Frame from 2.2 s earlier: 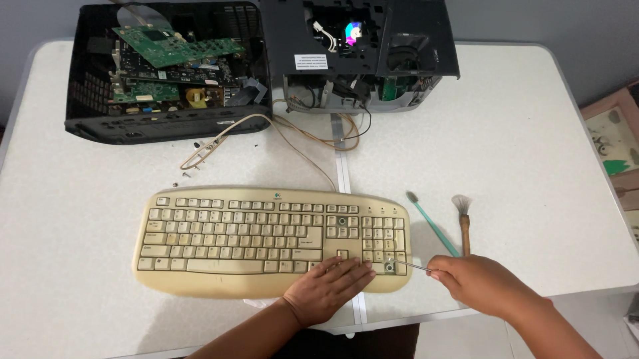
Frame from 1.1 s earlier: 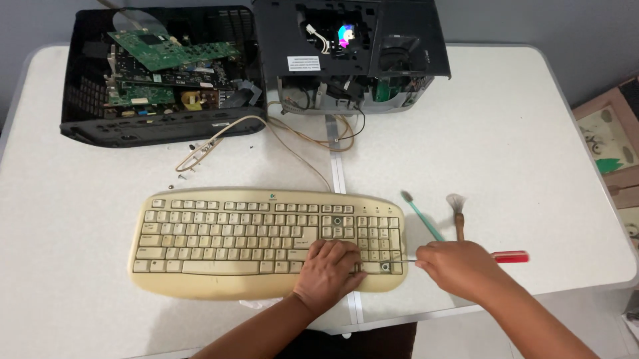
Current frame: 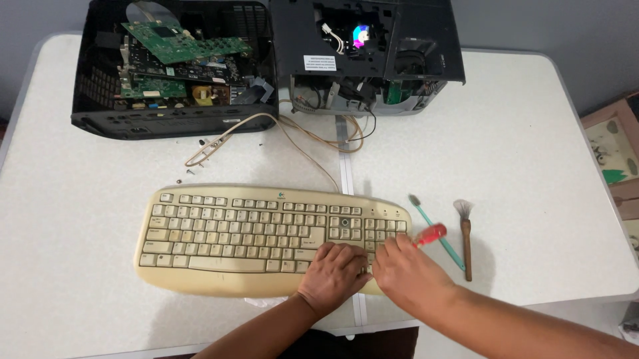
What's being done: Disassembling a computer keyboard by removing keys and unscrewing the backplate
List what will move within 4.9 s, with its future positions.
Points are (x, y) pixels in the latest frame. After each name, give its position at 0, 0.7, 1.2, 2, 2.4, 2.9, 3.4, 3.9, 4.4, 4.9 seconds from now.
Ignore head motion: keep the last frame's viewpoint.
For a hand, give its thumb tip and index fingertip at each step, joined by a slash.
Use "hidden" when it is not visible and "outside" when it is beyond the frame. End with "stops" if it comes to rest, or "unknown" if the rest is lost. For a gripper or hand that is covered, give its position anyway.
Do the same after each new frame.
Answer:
red-handled screwdriver: (412, 244) (417, 191) (424, 199) (417, 275) (418, 272) (432, 315) (473, 312) (473, 296) (475, 289) (467, 281)
left hand: (371, 271)/(365, 258) (376, 272)/(369, 262) (374, 271)/(369, 261) (370, 280)/(369, 273) (370, 281)/(370, 271) (371, 281)/(370, 266) (370, 281)/(371, 268) (369, 276)/(373, 273) (370, 278)/(370, 271) (371, 276)/(373, 264)
right hand: (390, 265)/(390, 265) (384, 239)/(400, 234) (389, 241)/(403, 234) (386, 271)/(411, 259) (382, 273)/(411, 256) (406, 285)/(404, 281) (415, 291)/(422, 291) (421, 282)/(425, 286) (418, 276)/(425, 279) (416, 276)/(420, 279)

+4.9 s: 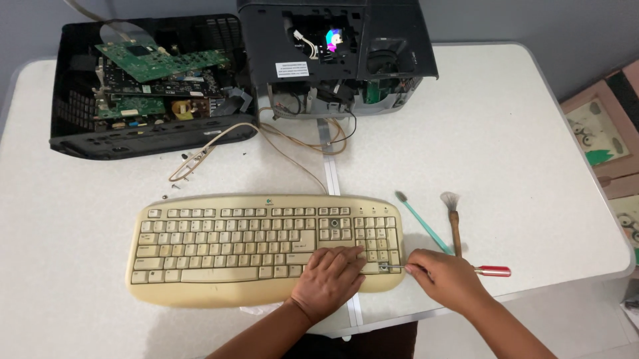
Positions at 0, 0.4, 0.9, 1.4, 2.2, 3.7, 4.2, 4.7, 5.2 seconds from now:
red-handled screwdriver: (459, 269) (457, 281) (463, 284) (485, 288) (421, 221) (421, 221) (426, 210) (462, 253) (474, 298)
left hand: (364, 272)/(365, 260) (363, 273)/(366, 265) (364, 273)/(366, 265) (362, 270)/(366, 268) (348, 285)/(347, 258) (359, 283)/(360, 265) (359, 277)/(361, 267) stops
right hand: (410, 268)/(414, 272) (408, 272)/(413, 278) (413, 278)/(418, 283) (428, 278)/(433, 281) (376, 281)/(379, 254) (368, 294)/(375, 270) (425, 241)/(430, 216) (459, 254)/(451, 239) (483, 305)/(472, 295)

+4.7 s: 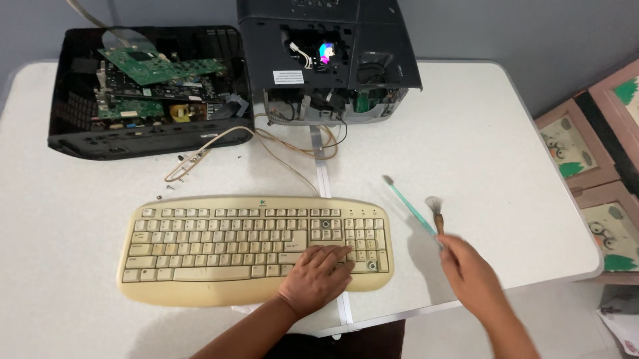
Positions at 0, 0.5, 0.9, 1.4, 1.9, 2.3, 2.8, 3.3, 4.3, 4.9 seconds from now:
red-handled screwdriver: (446, 251) (458, 294) (444, 283) (442, 272) (438, 275) (445, 269) (432, 266) (442, 251) (385, 209) (405, 213)
right hand: (444, 254)/(437, 240) (468, 303)/(457, 294) (450, 286)/(438, 284) (451, 281)/(435, 273) (436, 278)/(431, 280) (450, 272)/(449, 275) (431, 269)/(429, 275) (454, 254)/(450, 259) (376, 212)/(394, 211) (395, 214)/(414, 220)

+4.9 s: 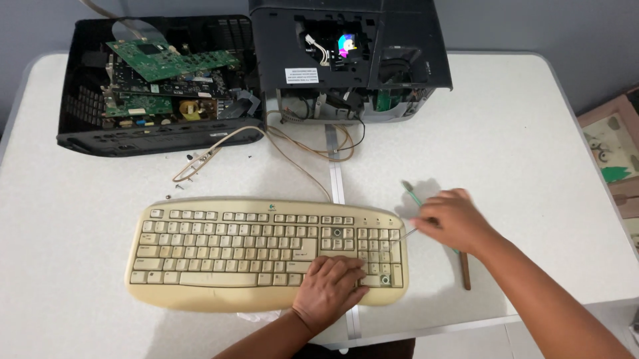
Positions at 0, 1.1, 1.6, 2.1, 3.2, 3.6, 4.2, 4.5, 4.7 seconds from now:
beige computer keyboard: (268, 255) (268, 255) (268, 255) (268, 255) (266, 267) (262, 265) (233, 259) (257, 141) (396, 137)
red-handled screwdriver: (424, 225) (411, 277) stops
right hand: (413, 224)/(434, 232) (380, 308)/(382, 284) (372, 307)/(371, 284) (388, 296)/(392, 272) (310, 312)/(325, 268) (310, 303)/(322, 269) (303, 283)/(277, 258) (339, 238)/(350, 180) (401, 225)/(421, 193)

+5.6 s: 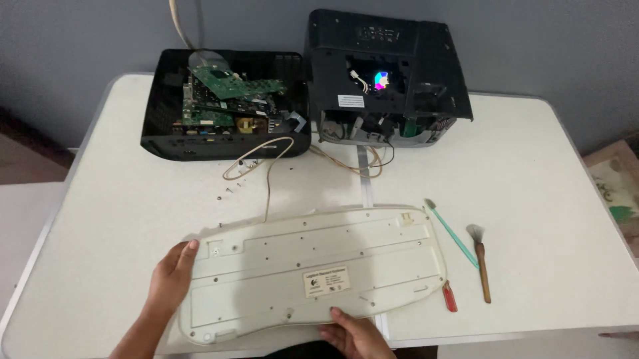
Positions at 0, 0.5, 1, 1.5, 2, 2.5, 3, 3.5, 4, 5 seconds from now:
red-handled screwdriver: (444, 279) (444, 279) (444, 279) (444, 279) (436, 247) (510, 217) (527, 222) (507, 204) (500, 185) (486, 165)
left hand: (193, 242)/(199, 252) (195, 232)/(199, 240) (201, 228)/(204, 223) (198, 246)/(188, 227) (280, 269)/(272, 239) (368, 296)/(371, 258) (387, 308)/(393, 270) stops
right hand: (334, 310)/(329, 309) (327, 324)/(313, 334) (449, 299)/(448, 279) (452, 293)/(446, 271) (447, 280)/(448, 269) (518, 261)/(523, 260) (535, 261)/(531, 260) (515, 243)/(512, 247) (507, 226)/(506, 223) (486, 212)/(499, 197)

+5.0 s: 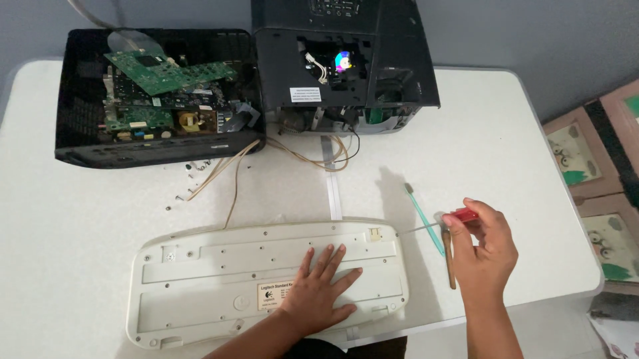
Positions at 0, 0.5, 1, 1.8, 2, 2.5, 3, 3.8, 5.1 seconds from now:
red-handled screwdriver: (444, 220) (444, 219) (442, 218) (443, 221) (445, 218) (447, 225) (446, 224) (450, 232) (494, 262)
left hand: (355, 309)/(360, 269) (356, 308)/(360, 270) (355, 308)/(360, 269) (356, 308)/(360, 269) (355, 309)/(360, 270) (356, 308)/(360, 270) (355, 308)/(361, 269) (355, 308)/(360, 270) (387, 246)/(395, 229)
right hand: (450, 219)/(463, 203) (454, 218)/(460, 201) (451, 222)/(459, 200) (456, 223)/(455, 197) (458, 220)/(467, 200) (453, 222)/(469, 214) (454, 224)/(459, 210) (457, 231)/(471, 218) (511, 272)/(530, 255)

